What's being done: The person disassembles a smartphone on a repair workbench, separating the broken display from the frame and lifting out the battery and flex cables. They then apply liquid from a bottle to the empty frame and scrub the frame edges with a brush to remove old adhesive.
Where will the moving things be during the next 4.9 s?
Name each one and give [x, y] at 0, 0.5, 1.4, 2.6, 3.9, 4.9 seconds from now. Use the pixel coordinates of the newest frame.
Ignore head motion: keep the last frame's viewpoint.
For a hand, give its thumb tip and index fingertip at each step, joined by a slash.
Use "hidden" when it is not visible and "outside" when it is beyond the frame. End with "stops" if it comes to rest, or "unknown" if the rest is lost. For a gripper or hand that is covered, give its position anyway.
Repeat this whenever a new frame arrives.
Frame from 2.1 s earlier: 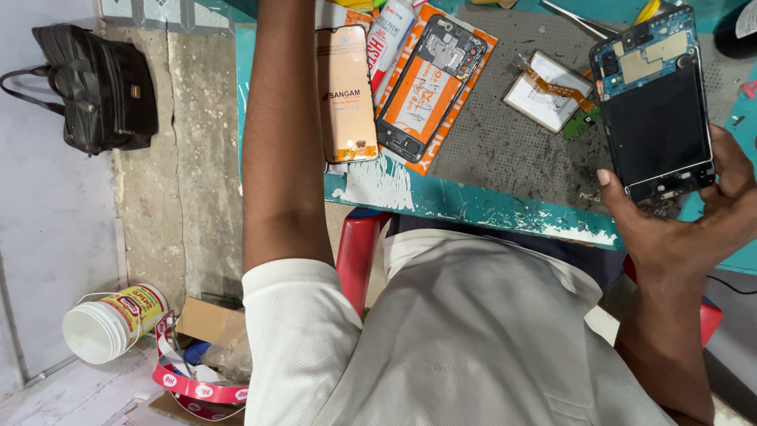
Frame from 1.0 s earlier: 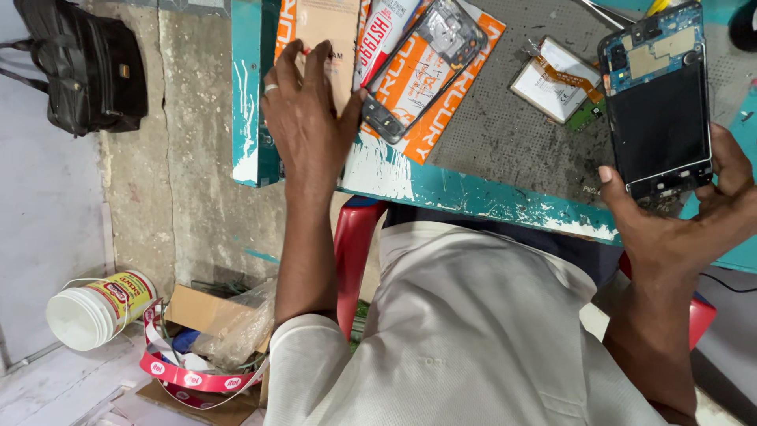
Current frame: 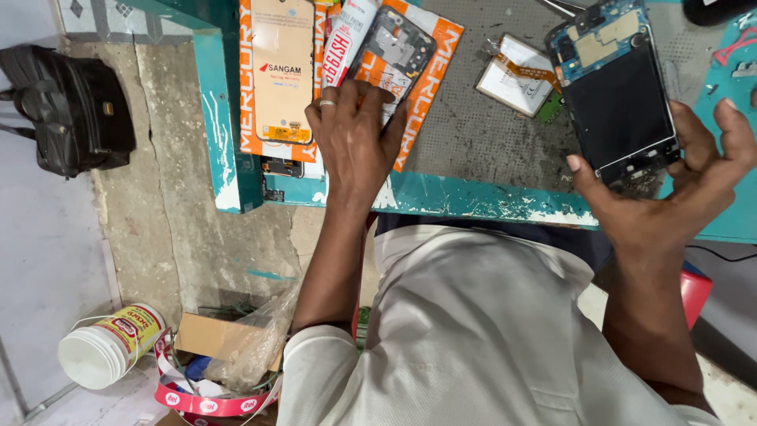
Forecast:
black phone chassis with blue circuit board: [615, 92] [548, 118] [526, 119] [500, 105] [493, 106] [493, 103]
black phone midframe: [388, 62] [378, 80] stops
flat orange Mercury sleeve: [416, 77] [396, 84] stops
left hand: [405, 105]/[390, 97] [524, 144]/[511, 98] [460, 83]/[507, 35] [420, 52]/[531, 39] [420, 45]/[524, 46] [416, 46]/[523, 37]
right hand: [577, 170]/[715, 121] [522, 187]/[653, 116] [529, 196]/[592, 130] [500, 210]/[584, 138] [509, 210]/[594, 149] [520, 191]/[581, 169]

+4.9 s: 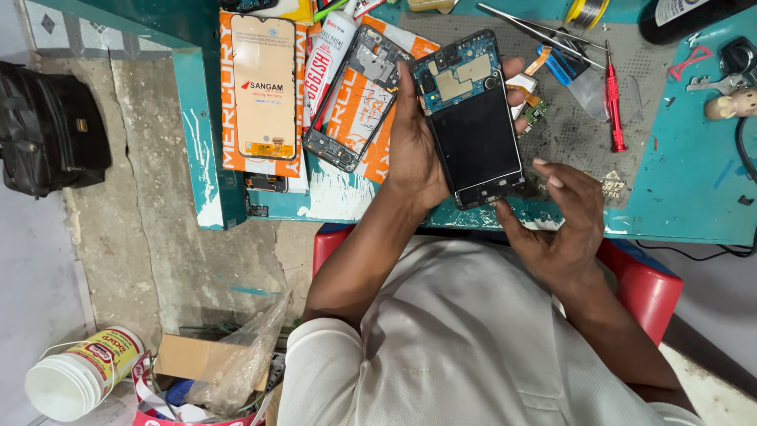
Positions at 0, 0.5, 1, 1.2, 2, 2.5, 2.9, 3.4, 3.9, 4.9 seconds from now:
black phone chassis with blue circuit board: [468, 120] [470, 122] [510, 97] [502, 100] [495, 115] [461, 134] [395, 157] [347, 176] [257, 215] [486, 172]
dark bottle with white label: [686, 17] [686, 17] [686, 17] [686, 17] [686, 17] [686, 17] [624, 89] [563, 160] [497, 155] [676, 107]
left hand: [395, 67]/[493, 59] [399, 67]/[495, 63] [474, 108]/[446, 49] [476, 105]/[457, 52] [533, 203]/[522, 67] [502, 229]/[456, 92] [363, 105]/[364, 96] [306, 127]/[321, 67] [255, 244]/[206, 127] [515, 250]/[497, 145]
right hand: [497, 200]/[551, 180] [496, 200]/[511, 185] [529, 178]/[561, 124] [533, 180]/[540, 132] [544, 194]/[505, 159] [643, 107]/[715, 76] unknown

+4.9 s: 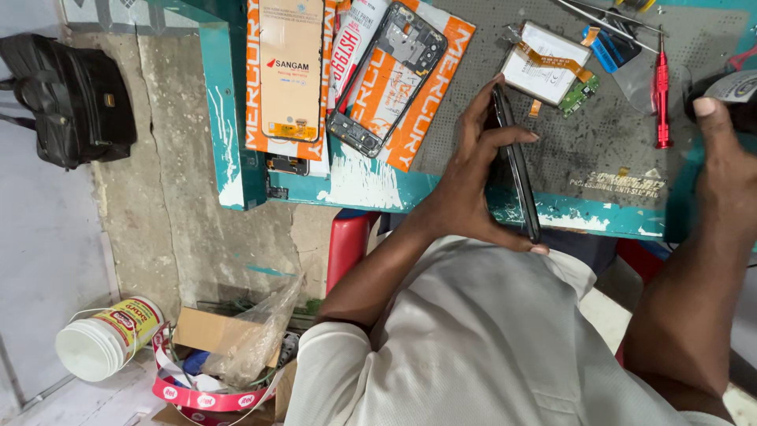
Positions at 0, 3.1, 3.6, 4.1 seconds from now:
black phone chassis with blue circuit board: [516, 162] [416, 146] [355, 122] [408, 153]
left hand: [541, 245]/[531, 134] [425, 213]/[395, 106] [340, 172]/[329, 76] [415, 232]/[384, 112]

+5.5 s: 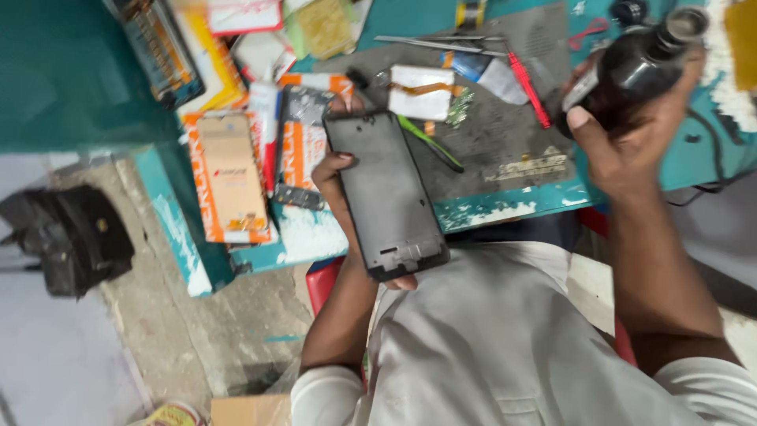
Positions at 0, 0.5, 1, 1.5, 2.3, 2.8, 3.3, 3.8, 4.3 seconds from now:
black phone chassis with blue circuit board: [386, 194] [340, 189] [342, 189] [352, 189] [369, 181] [376, 191] [389, 207] [394, 221] [397, 224]
dark bottle with white label: [629, 73] [608, 163] [604, 166] [596, 162] [594, 164] [583, 144] [576, 125] [578, 108] [572, 107]
left hand: [419, 281]/[354, 160] [374, 266]/[301, 160] [398, 283]/[306, 163] [315, 192]/[286, 116] [309, 141]/[307, 71] [325, 153]/[318, 98] [332, 164]/[342, 83] [337, 177]/[350, 82] [341, 179]/[354, 87]
right hand: [571, 118]/[672, 45] [617, 185]/[584, 197] [631, 182]/[582, 201] [624, 178]/[568, 190] [621, 182]/[581, 197] [615, 159]/[556, 173] [591, 141]/[529, 156] [596, 118]/[532, 135] [584, 118]/[525, 134]

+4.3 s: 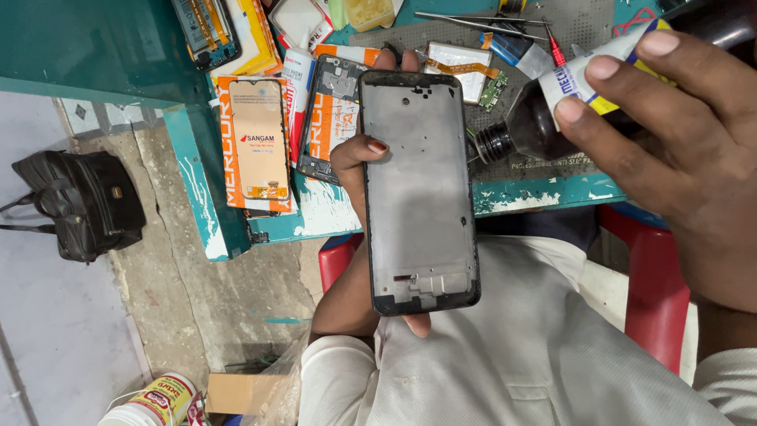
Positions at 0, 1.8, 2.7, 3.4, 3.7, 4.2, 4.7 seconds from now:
black phone chassis with blue circuit board: [420, 193] [383, 192] [423, 145] [423, 139] [423, 138] [423, 129] [428, 127]
green and black toothbrush: [471, 137] [471, 137] [576, 36] [586, 37] [589, 38] [589, 38] hidden
metal tweezers: [475, 22] [475, 22] [475, 22] [494, 60] [501, 75] [512, 98] [505, 96]
left hand: [371, 141]/[390, 53] [432, 254]/[364, 166] [469, 201]/[422, 119] [465, 192]/[423, 116] [468, 193]/[421, 116] [469, 189]/[409, 101] [471, 191]/[412, 101]
right hand: [620, 94]/[561, 104] [542, 77]/[570, 64] [617, 86]/[619, 69] [550, 46]/[549, 40] [580, 38]/[583, 21] [512, 162]/[505, 139] [488, 152]/[468, 125]

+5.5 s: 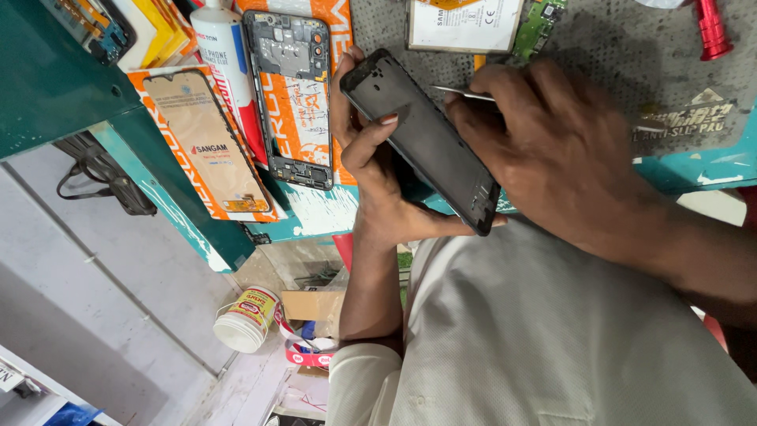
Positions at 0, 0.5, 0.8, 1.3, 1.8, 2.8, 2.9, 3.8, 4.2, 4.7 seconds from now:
metal tweezers: [538, 110] [536, 93] [518, 69] [507, 46] [548, 90] [549, 128] [550, 128] [607, 157] [618, 144] [613, 146]
left hand: [498, 219]/[386, 119] [500, 216]/[390, 116] [498, 211]/[388, 112] [499, 213]/[386, 114] [495, 219]/[379, 118] [499, 186]/[378, 119] [500, 189]/[379, 121] [496, 203]/[374, 116] stops
right hand: [483, 139]/[459, 99] [481, 130]/[455, 83] [453, 97]/[432, 57] [445, 92]/[424, 48] [516, 126]/[472, 91] [525, 166]/[495, 133] [521, 164]/[493, 130] [545, 169]/[521, 156] [545, 149]/[532, 129] [529, 167]/[512, 149]

